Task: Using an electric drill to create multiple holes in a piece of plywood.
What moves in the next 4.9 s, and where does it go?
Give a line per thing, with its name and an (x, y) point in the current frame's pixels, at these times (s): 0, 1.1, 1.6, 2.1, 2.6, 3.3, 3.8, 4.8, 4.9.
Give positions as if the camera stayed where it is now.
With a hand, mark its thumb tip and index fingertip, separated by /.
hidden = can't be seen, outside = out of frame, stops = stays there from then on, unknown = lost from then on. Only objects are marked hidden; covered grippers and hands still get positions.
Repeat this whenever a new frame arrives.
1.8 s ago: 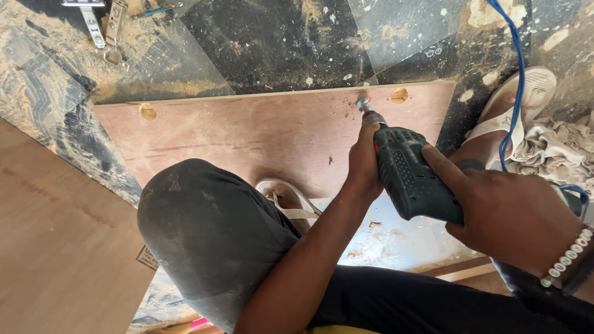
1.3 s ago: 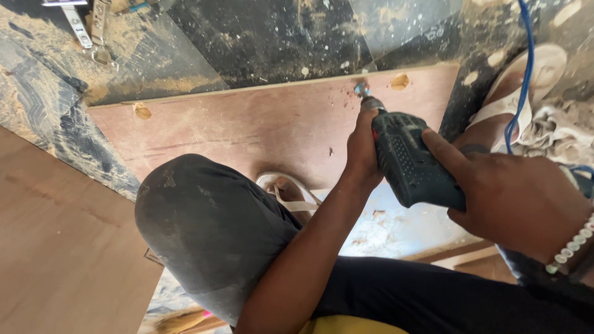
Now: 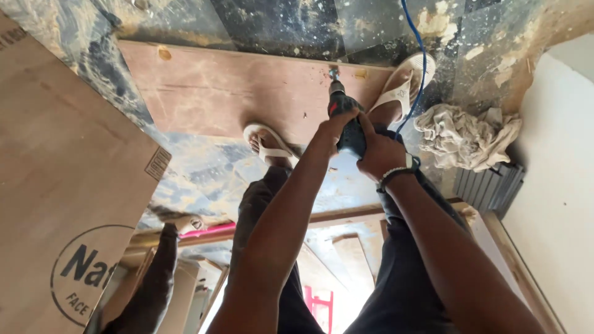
left hand: (356, 110)/(358, 118) (351, 103)/(346, 119) (350, 99)/(347, 117) (352, 100)/(348, 117) (336, 85)/(344, 100) (339, 80)/(347, 88) (336, 77)/(349, 92) (340, 84)/(349, 96) (342, 78)/(354, 89)
right hand: (365, 160)/(364, 110) (348, 156)/(355, 103) (354, 154)/(355, 99) (354, 148)/(356, 95) (349, 153)/(349, 100) (352, 146)/(345, 99) (353, 148)/(342, 96) (354, 150)/(350, 102) (358, 154)/(351, 99)

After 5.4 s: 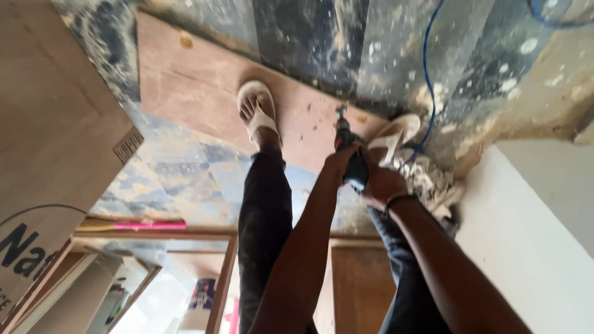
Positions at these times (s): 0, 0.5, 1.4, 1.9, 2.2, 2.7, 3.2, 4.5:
dark green corded electric drill: (351, 153) (355, 151) (357, 177) (355, 181) (355, 171) (353, 165) (347, 160) (379, 164)
left hand: (357, 143)/(357, 155) (358, 138)/(366, 149) (357, 143)/(355, 146) (356, 144)/(352, 150) (359, 136)/(355, 141) (358, 128)/(356, 133) (357, 126)/(355, 132) (390, 122)/(386, 133)
right hand: (366, 185)/(365, 136) (375, 186)/(364, 136) (372, 211)/(365, 168) (366, 209)/(366, 169) (369, 200)/(364, 158) (363, 192)/(365, 150) (356, 186)/(360, 143) (393, 194)/(386, 147)

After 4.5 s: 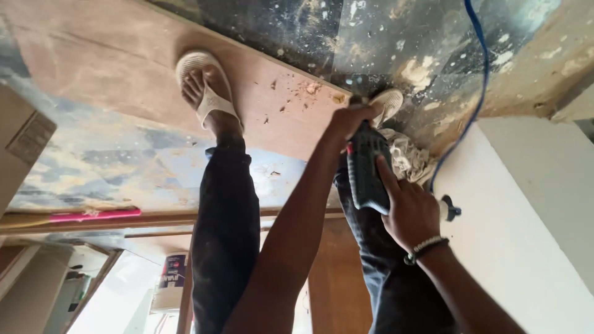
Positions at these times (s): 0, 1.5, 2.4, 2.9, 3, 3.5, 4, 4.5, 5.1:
dark green corded electric drill: (368, 165) (332, 155) (337, 151) (334, 154) (333, 154) (338, 152) (337, 149) (330, 148) (337, 150)
left hand: (378, 109)/(372, 121) (331, 109)/(329, 114) (333, 106)/(331, 112) (332, 108)/(327, 110) (332, 109)/(328, 113) (341, 125)/(342, 127) (347, 140)/(335, 153) (346, 145)/(307, 144) (335, 140)/(345, 147)
right hand: (387, 208)/(383, 157) (358, 190)/(355, 141) (362, 186)/(358, 134) (360, 192)/(351, 142) (359, 190)/(351, 142) (356, 202)/(359, 139) (347, 201)/(367, 146) (327, 201)/(353, 152) (357, 191)/(354, 143)

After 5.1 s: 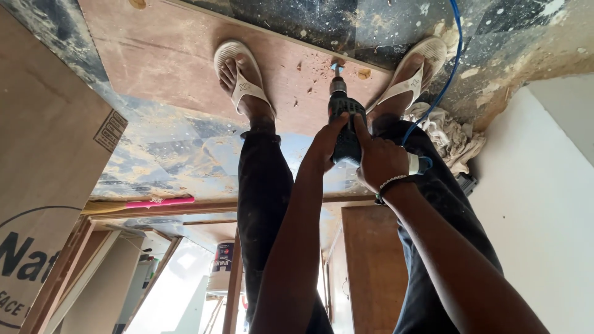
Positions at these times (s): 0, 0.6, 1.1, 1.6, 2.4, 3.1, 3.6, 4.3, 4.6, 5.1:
left hand: (344, 114)/(356, 122) (344, 113)/(356, 121) (345, 112)/(358, 121) (346, 110)/(357, 119) (353, 105)/(359, 119) (353, 105)/(358, 119) (351, 106)/(358, 119) stops
right hand: (366, 161)/(359, 113) (367, 156)/(360, 109) (367, 158)/(361, 109) (368, 156)/(362, 107) (374, 152)/(366, 96) (379, 152)/(359, 97) (377, 151)/(357, 98) (377, 152)/(354, 99) (377, 149)/(356, 97) (376, 143)/(351, 99)

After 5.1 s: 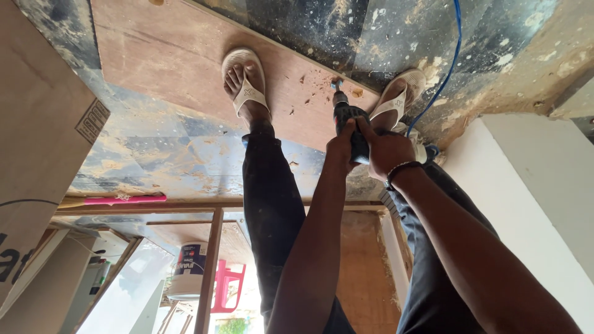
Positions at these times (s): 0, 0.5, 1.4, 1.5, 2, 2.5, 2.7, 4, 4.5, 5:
right hand: (376, 156)/(358, 116) (373, 156)/(357, 115) (373, 156)/(358, 114) (377, 157)/(357, 115) (372, 158)/(356, 115) (371, 158)/(355, 115) (369, 159)/(355, 116) (366, 147)/(351, 116) (368, 160)/(356, 115) (369, 162)/(357, 115)

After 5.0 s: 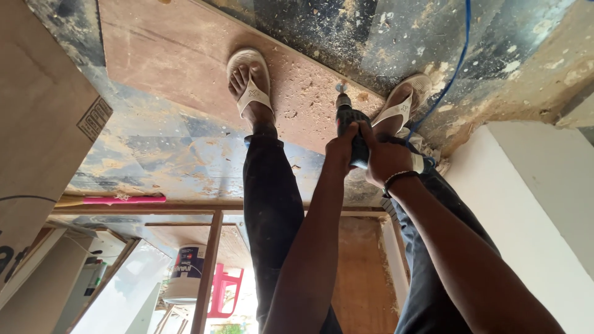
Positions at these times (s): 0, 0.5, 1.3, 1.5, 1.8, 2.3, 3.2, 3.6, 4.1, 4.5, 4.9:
dark green corded electric drill: (353, 131) (353, 130) (373, 153) (396, 156) (415, 158) (430, 157) (419, 155) (417, 155) (379, 159) (340, 171) (320, 228)
left hand: (355, 124)/(356, 138) (355, 121)/(356, 137) (380, 150)/(359, 150) (349, 137)/(341, 133) (344, 95)/(345, 78) (319, 56)/(320, 55) (343, 75)/(336, 70) (346, 93)/(339, 75) (364, 111)/(379, 122) (325, 128)/(333, 135) (303, 196)/(306, 200)
right hand: (374, 167)/(363, 119) (375, 164)/(362, 118) (373, 201)/(395, 153) (380, 194)/(415, 163) (399, 194)/(424, 164) (411, 194)/(428, 174) (402, 191)/(418, 169) (402, 191)/(419, 165) (382, 200)/(402, 160) (364, 203)/(367, 175) (358, 108)/(367, 88)

